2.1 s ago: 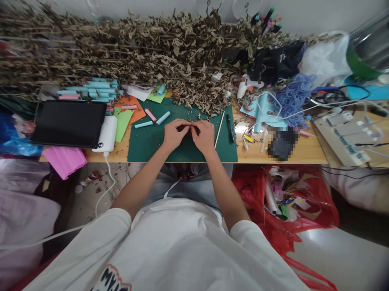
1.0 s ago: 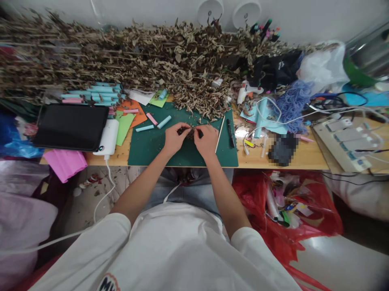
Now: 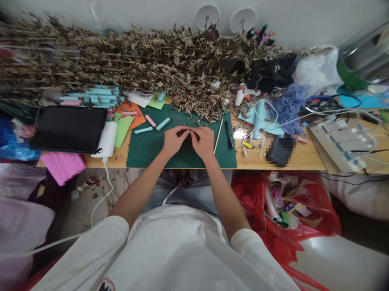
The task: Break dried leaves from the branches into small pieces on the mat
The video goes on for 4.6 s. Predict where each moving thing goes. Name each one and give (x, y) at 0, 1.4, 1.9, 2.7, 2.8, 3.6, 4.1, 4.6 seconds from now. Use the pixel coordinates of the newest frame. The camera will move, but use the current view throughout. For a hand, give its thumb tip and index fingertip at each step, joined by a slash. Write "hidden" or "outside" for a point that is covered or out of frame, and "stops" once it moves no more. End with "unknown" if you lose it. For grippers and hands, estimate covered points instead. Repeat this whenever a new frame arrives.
left hand: (189, 131)/(191, 130) (189, 132)/(190, 130) (190, 131)/(190, 129) (187, 130)/(189, 129) (187, 129)/(188, 128) (180, 123)/(181, 121) (179, 123)/(181, 122) (185, 124)/(186, 122)
right hand: (192, 132)/(190, 132) (192, 132)/(189, 130) (193, 131)/(190, 132) (195, 131)/(193, 132) (196, 131)/(193, 130) (183, 141)/(185, 130) (181, 136)/(181, 137) (188, 130)/(186, 128)

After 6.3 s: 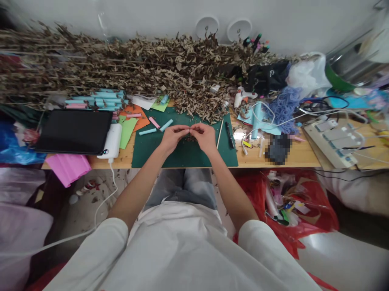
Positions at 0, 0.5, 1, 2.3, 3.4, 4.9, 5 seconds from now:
right hand: (189, 130)/(188, 130) (192, 132)/(191, 129) (192, 131)/(189, 130) (203, 132)/(195, 127) (192, 130)/(189, 130) (196, 131)/(194, 129) (194, 132)/(193, 127)

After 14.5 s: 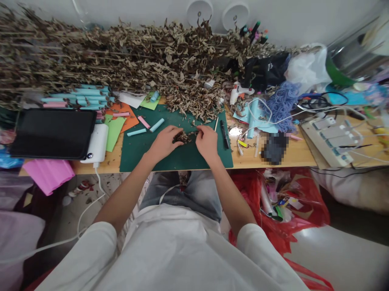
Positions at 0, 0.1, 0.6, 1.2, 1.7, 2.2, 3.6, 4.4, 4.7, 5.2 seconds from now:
small dried leaf sprig: hidden hidden hidden hidden (204, 125) (202, 123) (186, 116) (186, 132) stops
left hand: (182, 143)/(186, 131) (182, 142)/(187, 132) (183, 143)/(187, 133) (180, 132)/(183, 132) (177, 131)/(180, 132) (173, 129)/(176, 126) (186, 119)/(186, 115) (187, 135)/(185, 131) (188, 135)/(187, 132) (185, 132)/(185, 131)
right hand: (200, 133)/(193, 129) (196, 134)/(189, 130) (195, 133)/(187, 128) (205, 126)/(202, 120) (208, 124)/(204, 123) (204, 125)/(199, 122) (188, 122)/(187, 119) (189, 134)/(186, 132) stops

